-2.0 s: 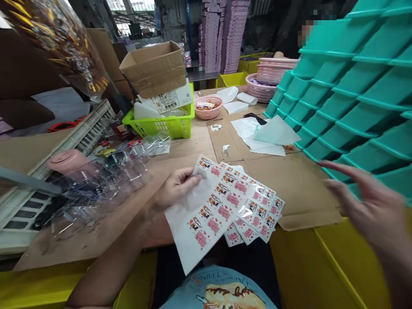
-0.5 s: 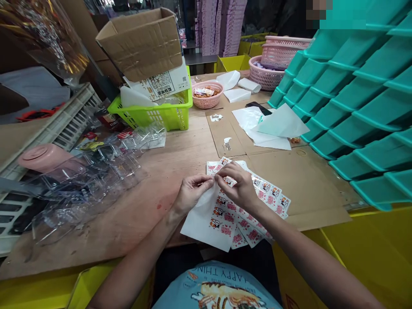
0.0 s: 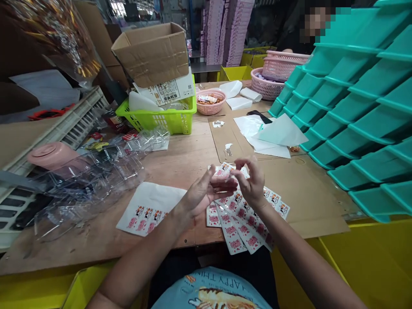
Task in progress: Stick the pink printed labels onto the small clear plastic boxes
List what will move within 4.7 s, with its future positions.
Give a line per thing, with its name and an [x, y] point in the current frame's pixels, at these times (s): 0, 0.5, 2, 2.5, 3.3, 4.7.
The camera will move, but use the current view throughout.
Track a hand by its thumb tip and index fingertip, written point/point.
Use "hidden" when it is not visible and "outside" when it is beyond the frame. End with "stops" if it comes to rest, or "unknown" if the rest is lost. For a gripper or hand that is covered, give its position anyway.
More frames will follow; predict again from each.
small clear plastic box: hidden hidden [149, 177] [198, 195] [221, 195] [219, 194]
pink printed label: [232, 173] [218, 177] [179, 152] [202, 154] [226, 196] [221, 195]
left hand: [216, 170]/[229, 180] [211, 178]/[214, 170] [160, 194]/[167, 164] [201, 184]/[207, 186] [221, 198]/[222, 192] [223, 203]/[224, 193]
right hand: [234, 168]/[237, 166] [223, 180]/[222, 180] [176, 189]/[182, 148] [213, 207]/[203, 165] [238, 204]/[234, 206] [231, 200]/[232, 208]

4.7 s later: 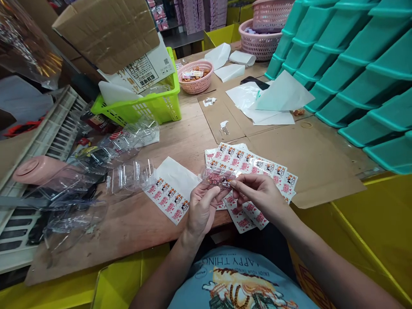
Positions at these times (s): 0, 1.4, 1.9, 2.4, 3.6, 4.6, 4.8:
partly used sheet of pink labels: [171, 189] [171, 189] [171, 189] [171, 189] [171, 189] [186, 186] [176, 181]
small clear plastic box: [217, 179] [222, 182] [225, 182] [224, 182] [232, 186] hidden hidden
pink printed label: [219, 179] [224, 181] [227, 182] [227, 182] [232, 184] hidden hidden
left hand: [222, 187]/[223, 176] [219, 180]/[226, 172] [223, 182]/[229, 172] [222, 179]/[229, 173] [216, 171]/[240, 179] [184, 177]/[180, 168] [178, 164]/[175, 165]
right hand: [230, 182]/[233, 190] [234, 184]/[240, 192] [236, 184]/[242, 193] [236, 183]/[244, 194] unknown

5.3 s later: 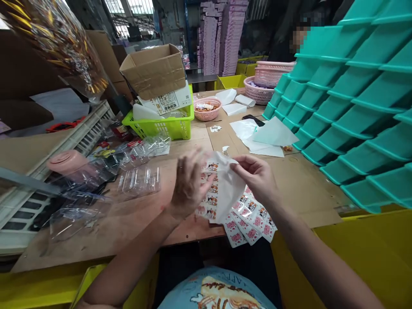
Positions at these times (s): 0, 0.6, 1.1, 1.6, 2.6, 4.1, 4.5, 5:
partly used sheet of pink labels: [220, 187] [221, 202] [218, 201] [217, 198] [180, 175] stops
small clear plastic box: [153, 179] [153, 179] [153, 179] [153, 179] [153, 179] [198, 188] [211, 191] [212, 190]
pink printed label: hidden hidden [213, 179] [227, 169] [220, 164] [221, 148] [219, 191] [217, 190]
left hand: [216, 178]/[215, 165] [213, 191]/[216, 189] [212, 183]/[213, 181] [205, 183]/[206, 181] [208, 194]/[203, 172] [197, 185]/[205, 185] [210, 191]/[211, 185] [212, 192]/[211, 182]
right hand: [228, 167]/[228, 162] [229, 179]/[223, 166] [215, 180]/[212, 180] [232, 161]/[230, 166] [227, 165]/[227, 165] [226, 181]/[226, 153] [251, 217]/[225, 196] [245, 212]/[224, 196]

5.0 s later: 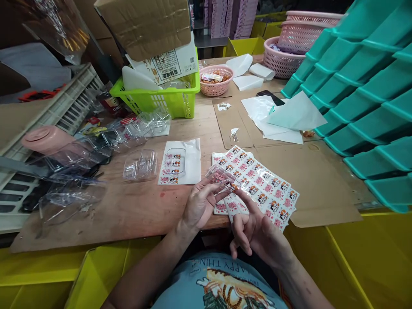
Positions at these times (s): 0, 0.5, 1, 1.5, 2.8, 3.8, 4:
left hand: [220, 184]/[220, 173] [220, 183]/[221, 173] [216, 176]/[219, 170] [212, 175]/[221, 167] [213, 174]/[221, 174] [217, 173]/[224, 171] [221, 176]/[224, 173]
right hand: [265, 216]/[234, 189] [260, 211]/[233, 188] [253, 211]/[232, 187] [255, 211]/[233, 188] [254, 191]/[244, 190] [250, 191]/[240, 185] [251, 192]/[240, 185]

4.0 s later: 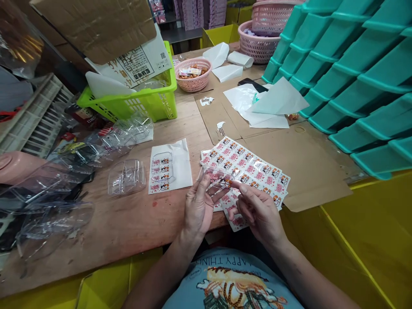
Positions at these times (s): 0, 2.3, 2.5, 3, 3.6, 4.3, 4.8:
partly used sheet of pink labels: [170, 167] [189, 158] [203, 177] [194, 170] [197, 170] [201, 167] [180, 140]
pink printed label: hidden hidden hidden [204, 168] [209, 166] [215, 158] [240, 146]
left hand: [209, 177]/[212, 172] [193, 192]/[198, 191] [204, 202]/[185, 170] [186, 172]/[186, 163] [199, 179]/[191, 165] [206, 180]/[198, 165] [203, 163]/[228, 182]
right hand: [241, 188]/[229, 182] [227, 181]/[224, 153] [201, 168]/[201, 165] [211, 171]/[208, 169] [208, 171]/[205, 175] [216, 163]/[217, 171] [246, 154]/[243, 146]

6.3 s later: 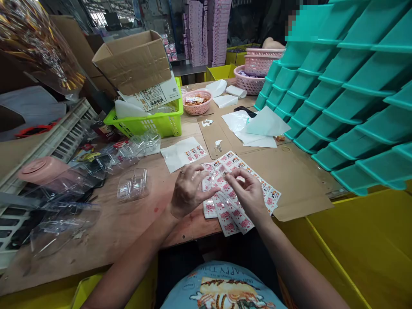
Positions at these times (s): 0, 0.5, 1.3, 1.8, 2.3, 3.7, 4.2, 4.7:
small clear plastic box: [209, 176] [206, 174] [212, 184] stops
pink printed label: [223, 174] [237, 178] [217, 183] stops
left hand: [213, 188]/[210, 176] [212, 167]/[215, 170] [217, 190]/[218, 180] [216, 188]/[217, 180] [216, 189]/[216, 181] [216, 190]/[214, 183] [215, 191]/[214, 184] [208, 179]/[215, 178]
right hand: [228, 175]/[231, 183] [244, 181]/[242, 186] [230, 187]/[229, 192] [229, 186]/[229, 192] [225, 185]/[227, 192] [221, 187]/[227, 193] stops

